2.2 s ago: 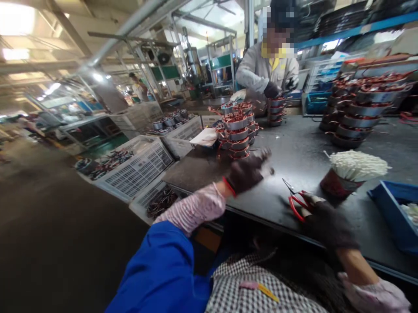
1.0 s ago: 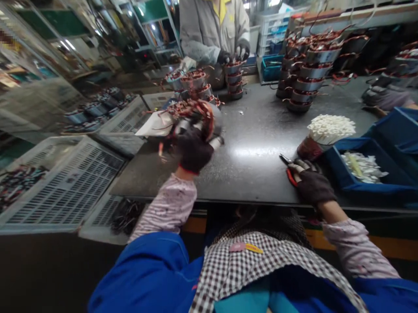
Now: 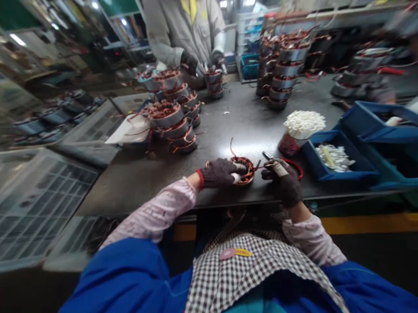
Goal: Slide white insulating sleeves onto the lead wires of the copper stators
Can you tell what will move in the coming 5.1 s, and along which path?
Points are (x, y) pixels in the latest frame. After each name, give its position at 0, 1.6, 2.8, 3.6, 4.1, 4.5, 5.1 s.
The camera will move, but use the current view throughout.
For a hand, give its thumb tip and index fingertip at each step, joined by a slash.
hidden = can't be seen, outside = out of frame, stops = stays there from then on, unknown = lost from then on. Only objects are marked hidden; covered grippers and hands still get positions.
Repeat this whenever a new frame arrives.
copper-wound stator: (240, 171) hidden (238, 172) (242, 174) (241, 180) (242, 172) (243, 174)
white insulating sleeve: hidden hidden hidden hidden hidden (271, 177) (250, 179)
right hand: (277, 157)/(272, 162) (251, 189)/(250, 186) (251, 183)/(253, 185) unknown

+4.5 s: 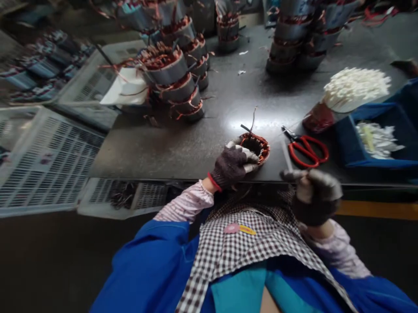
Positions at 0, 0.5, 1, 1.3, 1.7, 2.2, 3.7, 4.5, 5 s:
white insulating sleeve: (287, 158) (261, 159) (259, 157) (261, 163) (261, 165) (263, 165) (278, 124) (287, 119) (272, 130)
left hand: (254, 165)/(256, 163) (252, 156)/(252, 147) (254, 162)/(257, 160) (255, 162)/(259, 158) (256, 163)/(259, 159) (256, 163)/(260, 159) (257, 156)/(259, 142) (246, 153)/(252, 153) (244, 152)/(248, 143)
right hand: (305, 176)/(299, 173) (263, 168)/(264, 164) (255, 163)/(256, 163) (262, 168)/(264, 167) (259, 163)/(260, 164) (257, 163)/(260, 164) (353, 102)/(358, 102) unknown

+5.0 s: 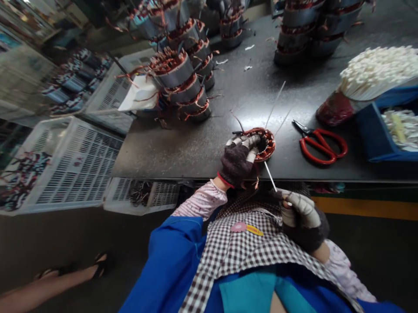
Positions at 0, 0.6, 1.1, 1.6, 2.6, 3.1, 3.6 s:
copper-wound stator: (259, 144) (258, 145) (258, 145) (259, 145) (271, 142) hidden hidden
white insulating sleeve: hidden (269, 174) (272, 175) (269, 172) hidden hidden (270, 164)
left hand: (252, 148)/(257, 139) (250, 149)/(259, 145) (251, 152)/(264, 141) (248, 152)/(258, 137) (255, 173)/(309, 183) unknown

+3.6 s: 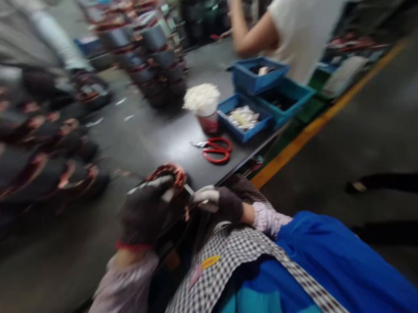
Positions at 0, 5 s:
red-handled scissors: (214, 150) (219, 163)
right hand: (193, 209)/(187, 207) (217, 168)/(220, 162)

